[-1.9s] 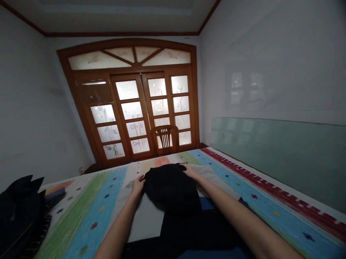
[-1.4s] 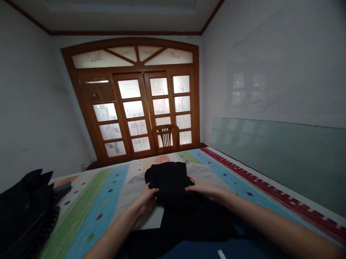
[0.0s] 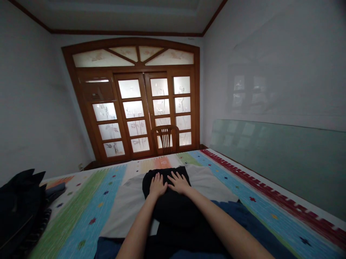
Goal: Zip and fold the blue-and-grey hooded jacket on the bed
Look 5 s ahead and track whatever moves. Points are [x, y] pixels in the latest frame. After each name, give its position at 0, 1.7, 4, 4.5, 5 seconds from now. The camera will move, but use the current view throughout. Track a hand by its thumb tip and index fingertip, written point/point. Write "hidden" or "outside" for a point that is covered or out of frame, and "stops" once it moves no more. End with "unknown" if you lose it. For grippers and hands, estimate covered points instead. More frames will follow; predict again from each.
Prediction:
blue-and-grey hooded jacket: [176, 223] [180, 240] stops
left hand: [166, 182]/[161, 176] outside/[144, 250] unknown
right hand: [168, 185]/[167, 177] [209, 240]/[198, 218] unknown

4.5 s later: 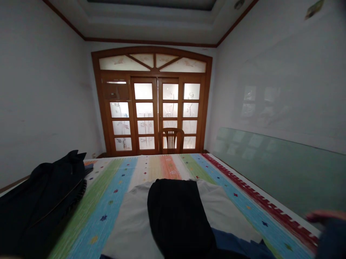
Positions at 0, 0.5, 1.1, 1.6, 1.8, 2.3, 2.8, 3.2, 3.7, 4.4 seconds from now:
blue-and-grey hooded jacket: [177, 208] [177, 208] [178, 216] [182, 223] [182, 223] [182, 223] [182, 223] [175, 201] [175, 199] [180, 200]

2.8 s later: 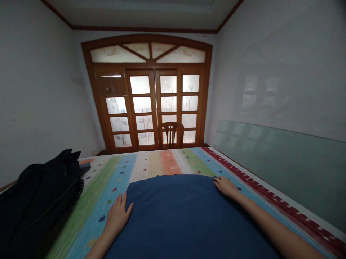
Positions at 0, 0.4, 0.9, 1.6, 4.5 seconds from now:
blue-and-grey hooded jacket: [178, 216] [176, 199] [176, 197] [181, 198] [222, 172]
right hand: [213, 181]/[210, 178] [174, 179]/[173, 176] [171, 184]/[172, 177] [174, 183]/[172, 177] [207, 205]/[200, 195]

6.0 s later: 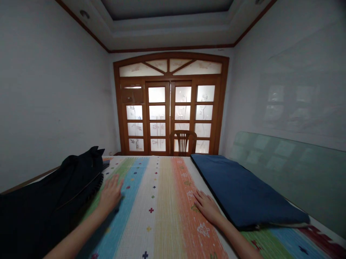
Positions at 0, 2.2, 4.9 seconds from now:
dark navy zip jacket: [49, 209] [143, 226] [172, 226]
left hand: [116, 190]/[122, 181] [146, 235]/[156, 206] unknown
right hand: [196, 202]/[194, 194] [203, 203]/[201, 199] unknown

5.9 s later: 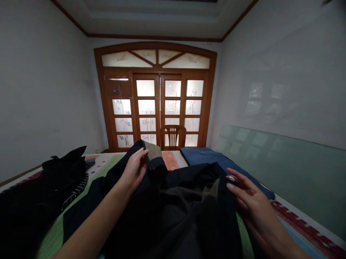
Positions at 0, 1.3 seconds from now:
dark navy zip jacket: [168, 209] [166, 195]
left hand: [150, 151]/[151, 148] [171, 195]/[178, 189]
right hand: [228, 182]/[226, 170] [190, 187]/[184, 181]

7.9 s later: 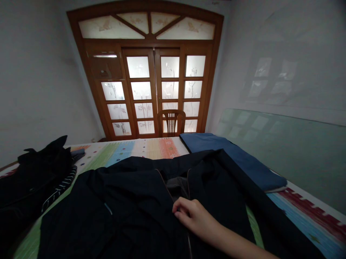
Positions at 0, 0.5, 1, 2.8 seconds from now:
right hand: [178, 215]/[172, 217] [183, 196]/[177, 199] [185, 215]/[181, 213] [185, 182]/[172, 174]

